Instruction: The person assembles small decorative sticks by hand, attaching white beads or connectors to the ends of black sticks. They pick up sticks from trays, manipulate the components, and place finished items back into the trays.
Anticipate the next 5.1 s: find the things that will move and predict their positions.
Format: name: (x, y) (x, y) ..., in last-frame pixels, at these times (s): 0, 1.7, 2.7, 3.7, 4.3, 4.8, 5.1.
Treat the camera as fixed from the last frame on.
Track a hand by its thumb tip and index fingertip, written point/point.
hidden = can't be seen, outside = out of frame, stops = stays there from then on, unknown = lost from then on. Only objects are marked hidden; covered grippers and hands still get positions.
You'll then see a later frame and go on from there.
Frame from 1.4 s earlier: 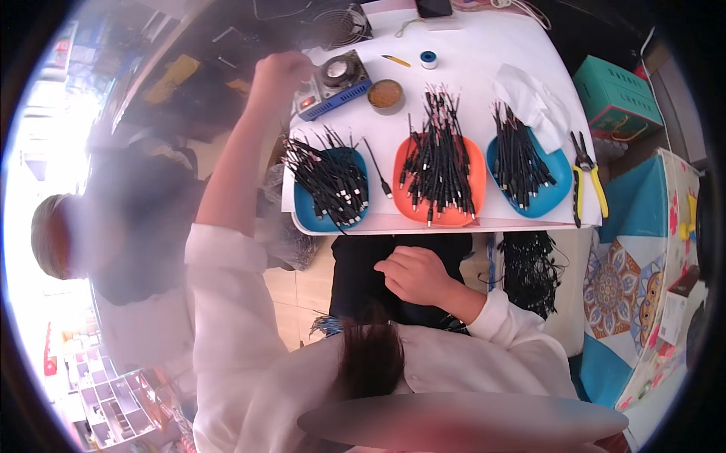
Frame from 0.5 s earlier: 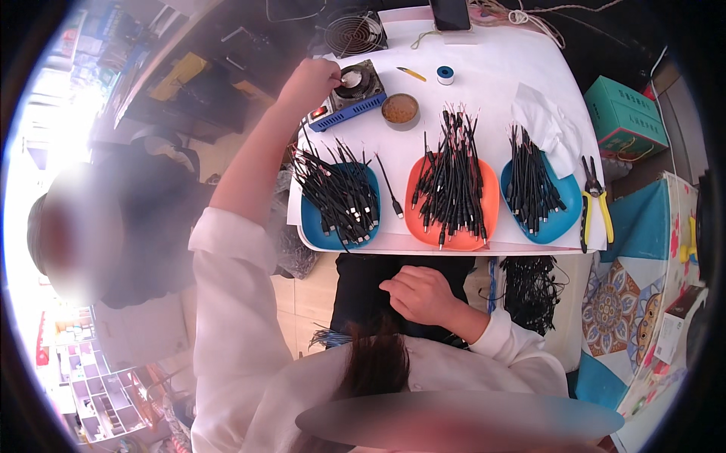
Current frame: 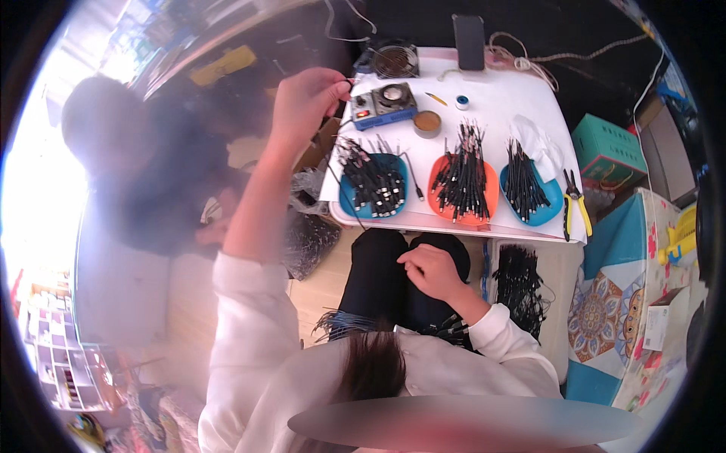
black multi-head cable assembly: (346, 82) (302, 253) (263, 234) (602, 382) (511, 290) hidden hidden
left hand: (345, 86)/(345, 85) (295, 256)/(304, 248) (296, 253)/(302, 250) (361, 271)/(370, 260) (382, 284)/(389, 278) (352, 276)/(357, 269) (351, 235)/(358, 230)
right hand: (409, 265)/(404, 259) (303, 258)/(316, 291) (246, 243)/(268, 278) (594, 401)/(573, 399) (514, 278)/(522, 280) (430, 245)/(433, 241) (396, 173)/(406, 172)

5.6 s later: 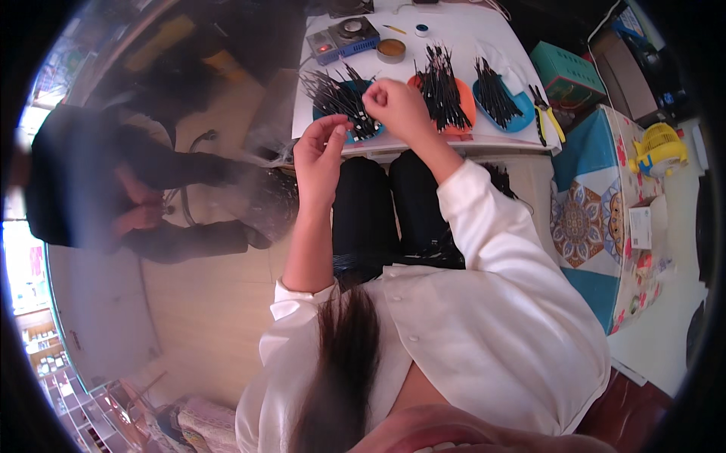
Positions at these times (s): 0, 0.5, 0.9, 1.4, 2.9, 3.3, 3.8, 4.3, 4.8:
short black connector cable: (361, 113) (359, 153) (366, 167) (391, 172) (350, 164) (361, 165) (390, 173) (384, 152) (328, 169)
short black connector cable: hidden hidden hidden hidden hidden hidden hidden (495, 96) (340, 153)
left hand: (342, 124)/(345, 117) (341, 140)/(344, 131) (358, 170)/(367, 158) (381, 169)/(387, 161) (342, 159)/(346, 148) (354, 165)/(357, 155) (384, 170)/(391, 164) (381, 148)/(388, 146) (309, 155)/(314, 142)
right hand: (364, 103)/(371, 101) (374, 159)/(370, 153) (374, 155)/(358, 146) (399, 158)/(396, 154) (369, 155)/(370, 145) (372, 150)/(370, 146) (404, 148)/(401, 151) (494, 85)/(498, 82) (337, 157)/(347, 149)

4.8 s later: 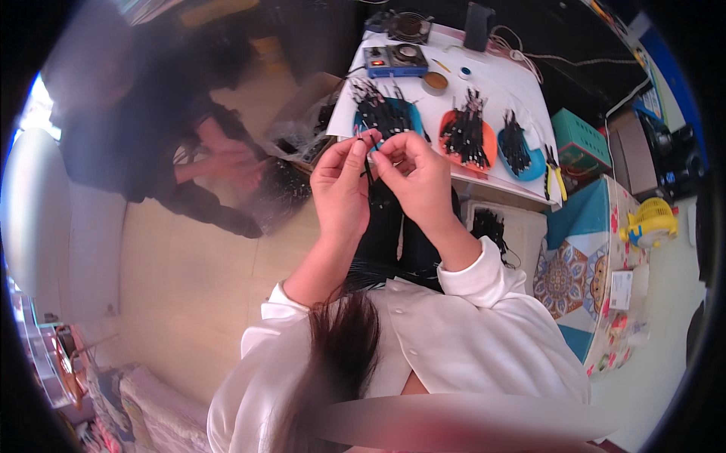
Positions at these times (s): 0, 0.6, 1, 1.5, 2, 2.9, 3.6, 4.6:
short black connector cable: (368, 164) (300, 164) (288, 160) (297, 156) (313, 155) (346, 201) (293, 210) (338, 235)
short black connector cable: (381, 154) (304, 161) (292, 157) hidden hidden hidden hidden hidden
left hand: (355, 146)/(362, 137) (299, 163)/(306, 157) (282, 163)/(291, 159) (294, 162)/(297, 158) (313, 159)/(314, 157) (343, 210)/(349, 198) (284, 216)/(293, 211) (341, 235)/(348, 235)
right hand: (377, 157)/(387, 153) (309, 157)/(309, 147) (295, 154)/(302, 152) (298, 152)/(304, 150) (313, 160)/(318, 153) (349, 183)/(339, 188) (313, 184)/(299, 196) (337, 220)/(330, 212)

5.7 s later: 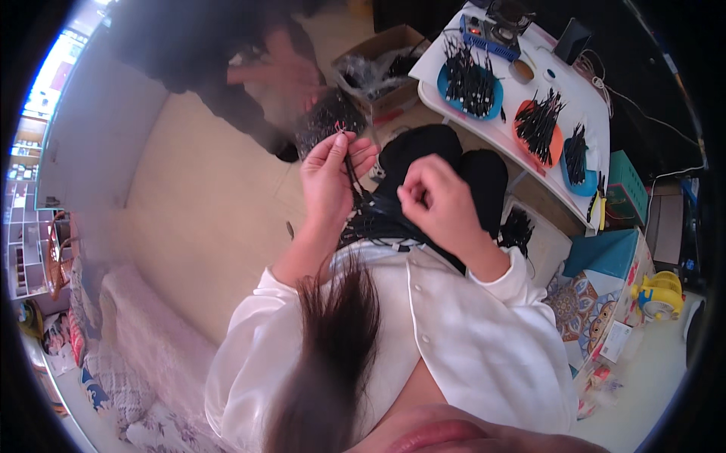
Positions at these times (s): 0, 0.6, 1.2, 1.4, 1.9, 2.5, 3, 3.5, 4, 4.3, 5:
short black connector cable: (351, 170) (399, 132) (417, 136) (417, 137) (423, 142) (424, 142) (422, 145) (415, 139) (408, 129) (409, 133) (399, 127)
long black USB cable: (391, 215) (406, 210) (409, 255) (405, 256) (407, 256) (407, 256) (405, 257) hidden hidden hidden hidden
left hand: (337, 136)/(350, 134) (395, 117)/(404, 112) (410, 133)/(420, 137) (415, 140)/(422, 139) (419, 144)/(428, 142) (415, 142)/(426, 139) (412, 148)/(423, 151) (413, 146)/(412, 138) (400, 134)/(409, 122) (402, 141)/(411, 133) (393, 135)/(396, 120)
right hand: (406, 192)/(415, 187) (424, 113)/(422, 104) (436, 140)/(440, 127) (428, 144)/(429, 135) (435, 143)/(433, 134) (444, 139)/(434, 133) (443, 139)/(440, 135) (449, 125)/(440, 125) (433, 134)/(437, 123) (438, 138)/(440, 126) (423, 143)/(423, 135)

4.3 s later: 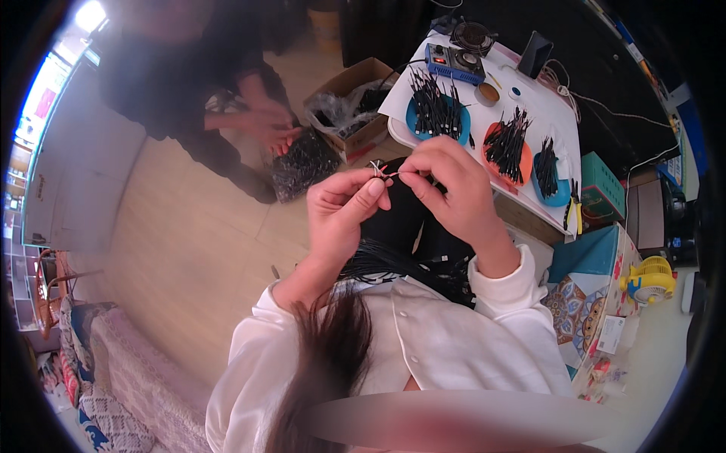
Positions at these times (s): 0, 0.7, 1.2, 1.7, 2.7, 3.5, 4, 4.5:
short black connector cable: (381, 177) (371, 171) (378, 172) (378, 177) (392, 195) (397, 198) (384, 182) (390, 176)
left hand: (376, 184)/(383, 176) (367, 179)/(369, 165) (374, 178)/(384, 168) (371, 179)/(386, 183) (390, 195)/(400, 198) (394, 199)/(400, 206) (381, 185)/(391, 188) (386, 181)/(395, 186)
right hand: (409, 179)/(410, 168) (396, 185)/(395, 176) (395, 173)/(397, 167) (397, 176)/(384, 175) (391, 179)/(388, 174) (397, 185)/(391, 177) (388, 173)/(388, 185) (394, 165)/(394, 175)

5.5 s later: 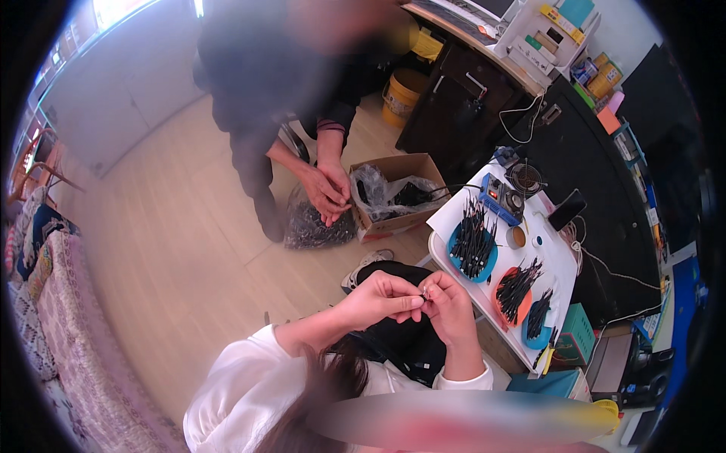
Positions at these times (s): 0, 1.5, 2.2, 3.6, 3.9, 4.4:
short black connector cable: (424, 297) (440, 326) (438, 329) (437, 337) stops
left hand: (420, 299)/(424, 307) (439, 327)/(443, 332) (438, 328)/(438, 334) (425, 341)/(429, 339) (426, 339)/(426, 339) (419, 347)/(426, 344)
right hand: (430, 287)/(425, 287) (451, 316)/(441, 306) (447, 321)/(447, 328) (443, 345)/(447, 340) (451, 348)/(456, 340) (437, 343)/(434, 346)

